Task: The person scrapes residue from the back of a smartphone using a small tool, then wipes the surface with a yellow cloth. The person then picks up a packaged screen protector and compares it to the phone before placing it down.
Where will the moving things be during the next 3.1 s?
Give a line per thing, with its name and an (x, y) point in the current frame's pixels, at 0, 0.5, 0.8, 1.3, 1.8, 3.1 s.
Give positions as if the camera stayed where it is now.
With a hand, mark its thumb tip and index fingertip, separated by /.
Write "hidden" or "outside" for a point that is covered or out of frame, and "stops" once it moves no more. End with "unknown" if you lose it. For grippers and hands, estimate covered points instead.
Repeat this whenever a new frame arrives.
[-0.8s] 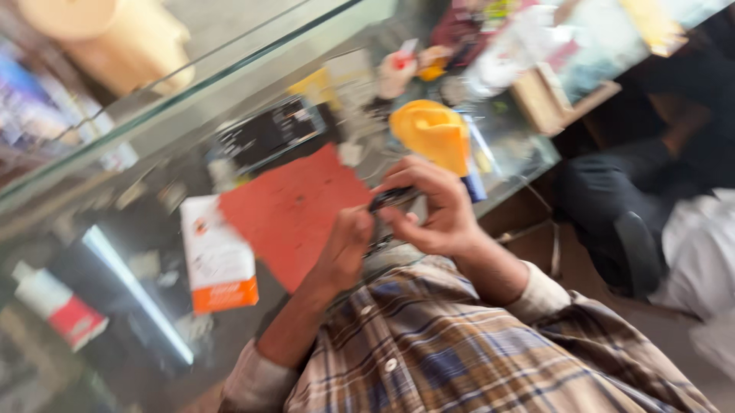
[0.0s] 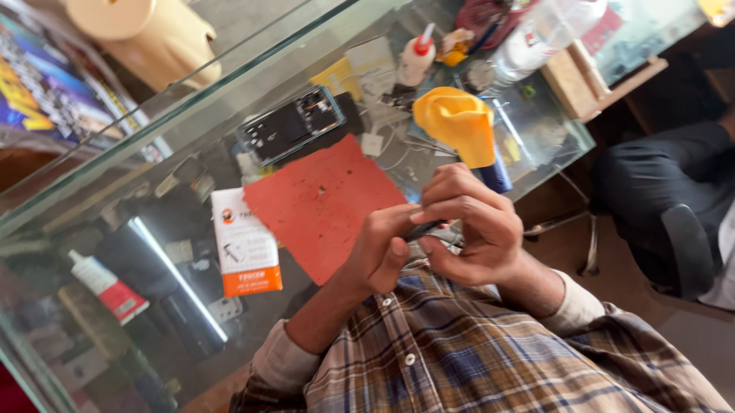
smartphone with exposed white battery: (427, 229) (421, 241) (421, 244) (375, 221) (335, 203) (358, 202)
left hand: (401, 244)/(437, 219) (400, 258)/(430, 214) (399, 262)/(428, 229) (269, 181)/(362, 202) (337, 198)/(332, 178) (363, 204)/(353, 180)
right hand: (423, 238)/(420, 215) (417, 248)/(416, 229) (411, 250)/(413, 229) (405, 190)/(396, 170) (375, 205)/(375, 187) (374, 185)/(372, 179)

